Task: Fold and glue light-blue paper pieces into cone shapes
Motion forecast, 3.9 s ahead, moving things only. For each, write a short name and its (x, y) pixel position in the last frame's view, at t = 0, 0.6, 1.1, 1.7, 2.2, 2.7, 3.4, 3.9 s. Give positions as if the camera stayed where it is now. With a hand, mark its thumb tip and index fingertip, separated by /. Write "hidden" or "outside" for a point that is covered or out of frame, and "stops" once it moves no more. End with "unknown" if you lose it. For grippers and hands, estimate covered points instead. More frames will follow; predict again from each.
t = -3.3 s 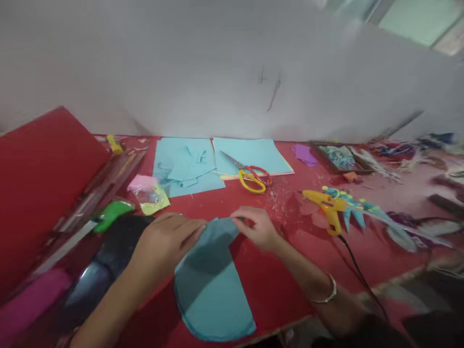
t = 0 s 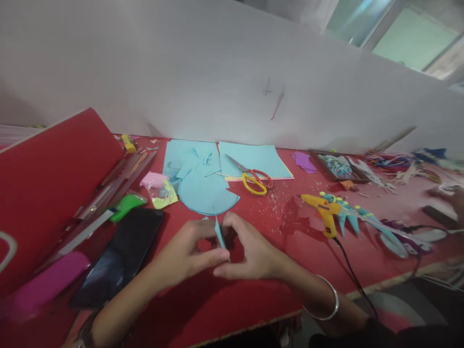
light-blue fan-shaped paper piece: (220, 235) (214, 239) (217, 221) (213, 244) (212, 248) (217, 214) (188, 228) (170, 208)
light-blue fan-shaped paper piece: hidden hidden hidden hidden hidden hidden (251, 218) (274, 198)
left hand: (231, 249)/(226, 258) (215, 232)/(214, 256) (184, 218)/(181, 194) (201, 204)/(198, 224) (197, 202)/(190, 223) (200, 210)/(196, 216) (160, 208)/(163, 211) (136, 202)/(139, 202)
right hand: (211, 274)/(225, 240) (212, 274)/(221, 242) (242, 214)/(256, 230) (238, 215)/(254, 233) (237, 217)/(256, 234) (250, 207)/(263, 227) (267, 198)/(267, 213) (296, 188)/(286, 197)

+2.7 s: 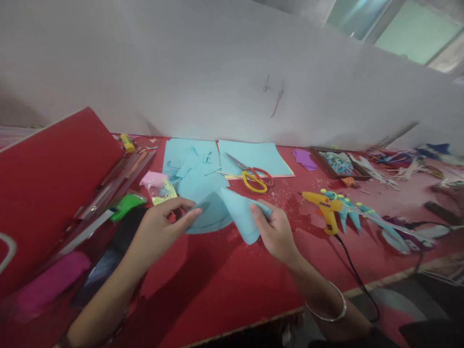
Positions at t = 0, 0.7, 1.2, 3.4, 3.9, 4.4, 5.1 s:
stack of light-blue curved paper cutouts: (202, 185) (202, 185) (202, 185) (206, 192) (215, 189) (237, 206) (233, 205)
light-blue fan-shaped paper piece: (218, 213) (188, 227) (171, 207) (207, 252) (195, 216) (165, 205) (155, 200)
light-blue fan-shaped paper piece: hidden (252, 216) (275, 195) (213, 247) (201, 211) (173, 200) (161, 196)
left hand: (200, 209)/(196, 215) (160, 207)/(163, 210) (136, 201)/(139, 201) (204, 262)/(197, 280) (187, 238)/(181, 243) (162, 217)/(155, 221) (155, 210)/(153, 208)
right hand: (251, 205)/(265, 225) (268, 196)/(268, 211) (298, 186)/(288, 195) (216, 207)/(221, 178) (231, 191)/(219, 182) (257, 201)/(250, 197) (201, 226)/(197, 222)

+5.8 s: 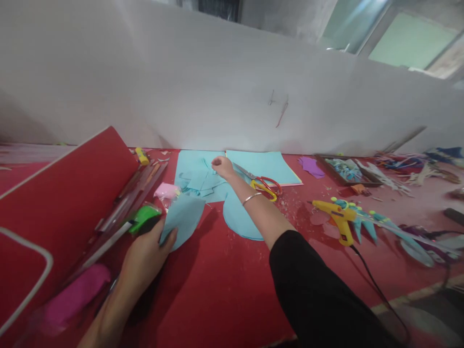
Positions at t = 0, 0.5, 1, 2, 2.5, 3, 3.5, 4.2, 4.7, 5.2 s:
stack of light-blue curved paper cutouts: (241, 217) (250, 219) (254, 215) (229, 227) (229, 229) (235, 234) (232, 240) (228, 231) (225, 228) (226, 234)
light-blue fan-shaped paper piece: (182, 218) (188, 222) (205, 238) (206, 222) stops
light-blue fan-shaped paper piece: (185, 216) (191, 220) (211, 236) (225, 223) stops
left hand: (174, 229)/(172, 231) (175, 232)/(171, 233) (194, 240)/(192, 235) (215, 232)/(215, 236) (231, 234)/(229, 258) (237, 245)/(227, 272) (244, 257)/(239, 276) (236, 246)/(227, 272) (233, 245)/(224, 264) (233, 241)/(227, 261)
right hand: (211, 165)/(210, 163) (238, 212)/(233, 191) (256, 208)/(252, 203) (250, 232)/(231, 219) (239, 252)/(231, 222) (239, 233)/(235, 232) (235, 243)/(235, 241) (239, 240)/(244, 250) (241, 236)/(244, 259) (237, 242)/(253, 260)

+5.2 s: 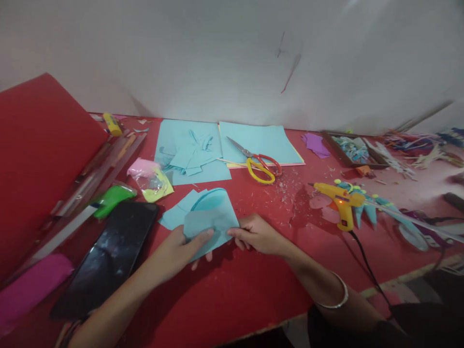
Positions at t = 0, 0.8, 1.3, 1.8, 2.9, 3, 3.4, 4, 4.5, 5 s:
stack of light-blue curved paper cutouts: (211, 221) (215, 252) (215, 279) (225, 249) (225, 259) (224, 251) (218, 258) (225, 259) (249, 233) (225, 230)
left hand: (218, 231)/(212, 252) (209, 226)/(215, 208) (211, 238)/(211, 247) (151, 212)/(156, 220) (202, 240)/(192, 257) (197, 238)/(192, 257) (193, 244)/(195, 256) (208, 238)/(207, 249) (175, 228)/(173, 240) (244, 240)/(230, 226)
right hand: (224, 231)/(241, 249) (225, 236)/(240, 248) (224, 246)/(249, 259) (240, 232)/(263, 243) (238, 235)/(259, 248) (235, 231)/(246, 242) (238, 229)/(239, 241) (222, 240)/(231, 248) (260, 203)/(270, 219) (228, 246)/(222, 234)

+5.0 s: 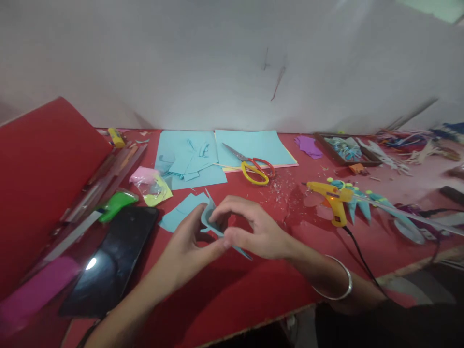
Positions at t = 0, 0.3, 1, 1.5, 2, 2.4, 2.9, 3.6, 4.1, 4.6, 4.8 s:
stack of light-blue curved paper cutouts: (216, 225) (210, 225) (218, 229) (224, 234) (216, 245) (214, 250) (209, 249) (185, 246) (173, 231) (162, 218) (151, 209)
stack of light-blue paper quarter circles: hidden hidden hidden hidden hidden hidden hidden (245, 224) (252, 199) (244, 190) (239, 183)
left hand: (234, 234)/(222, 223) (211, 228)/(213, 208) (228, 251)/(224, 224) (210, 219)/(214, 208) (209, 210)/(206, 228) (199, 211)/(182, 237) (195, 211)/(181, 240) (176, 223)/(158, 247) unknown
right hand: (217, 237)/(213, 228) (220, 295)/(194, 228) (214, 235)/(208, 240) (227, 220)/(231, 226) (236, 206)/(239, 215) (237, 204)/(242, 213) (239, 204)/(245, 214) (258, 192)/(262, 202) (273, 179)/(274, 186) (257, 179)/(260, 178) (256, 183)/(260, 178)

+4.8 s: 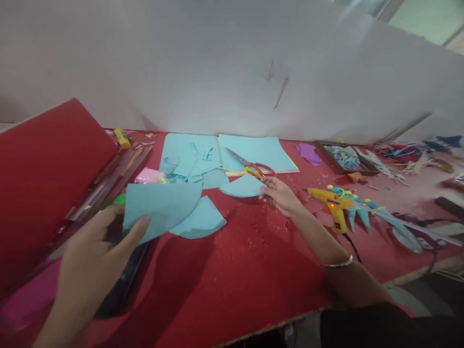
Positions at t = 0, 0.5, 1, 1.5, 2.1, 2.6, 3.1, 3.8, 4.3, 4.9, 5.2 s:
stack of light-blue curved paper cutouts: (160, 209) (218, 238) (225, 241) (224, 231) (233, 215) (221, 227) (222, 241) (221, 234) (219, 231) stops
left hand: (148, 216)/(143, 214) (207, 249)/(213, 257) (214, 245)/(220, 235) (210, 232)/(211, 223) (200, 233)/(195, 203) (204, 231)/(206, 217) (207, 265)/(226, 242) (212, 253)/(220, 255) (218, 247)/(215, 254) (220, 245)/(213, 254) (219, 242)/(212, 255)
right hand: (259, 188)/(263, 183) (253, 214)/(249, 202) (239, 244)/(238, 253) (240, 247)/(239, 224) (247, 229)/(245, 228) (231, 252)/(235, 219) (241, 243)/(238, 249) (250, 240)/(248, 244) (249, 238)/(250, 244) (257, 232)/(250, 236) (246, 241)/(245, 240)

